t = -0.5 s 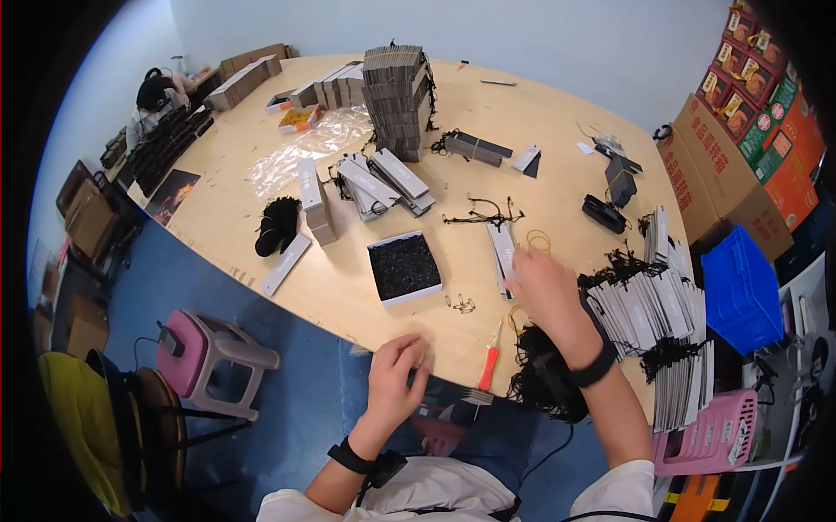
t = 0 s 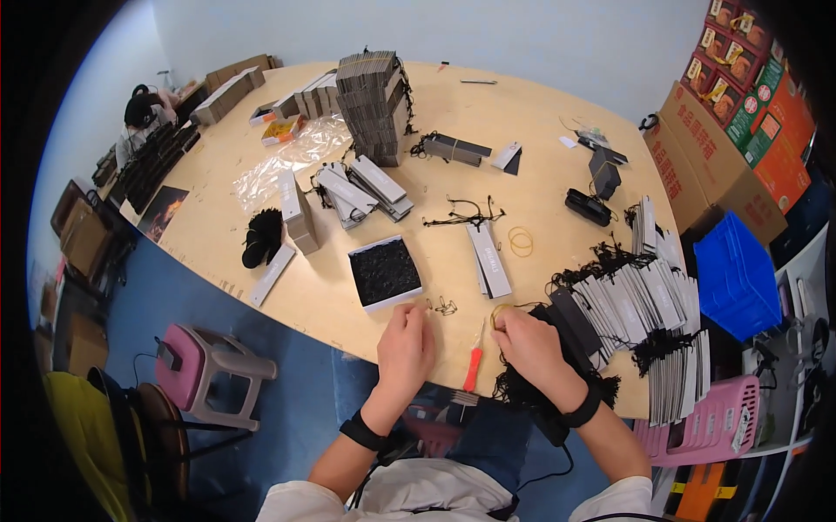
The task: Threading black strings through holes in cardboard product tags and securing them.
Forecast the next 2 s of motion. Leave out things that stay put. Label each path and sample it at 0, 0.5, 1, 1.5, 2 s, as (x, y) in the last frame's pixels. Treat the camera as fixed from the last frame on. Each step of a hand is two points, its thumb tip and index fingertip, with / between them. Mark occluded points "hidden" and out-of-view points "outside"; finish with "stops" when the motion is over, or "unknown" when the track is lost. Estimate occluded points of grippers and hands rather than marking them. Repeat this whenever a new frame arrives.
black string: hidden hidden (529, 332) (476, 396) (486, 394)
small black safety pin: hidden hidden (431, 317) (471, 391) (478, 394)
left hand: (429, 330)/(428, 312) (428, 315)/(425, 304) (427, 322)/(421, 318) (466, 391)/(464, 380) (472, 400)/(472, 384)
right hand: (496, 335)/(506, 329) (490, 327)/(496, 323) (530, 327)/(533, 326) (479, 404)/(480, 401) (483, 402)/(486, 399)

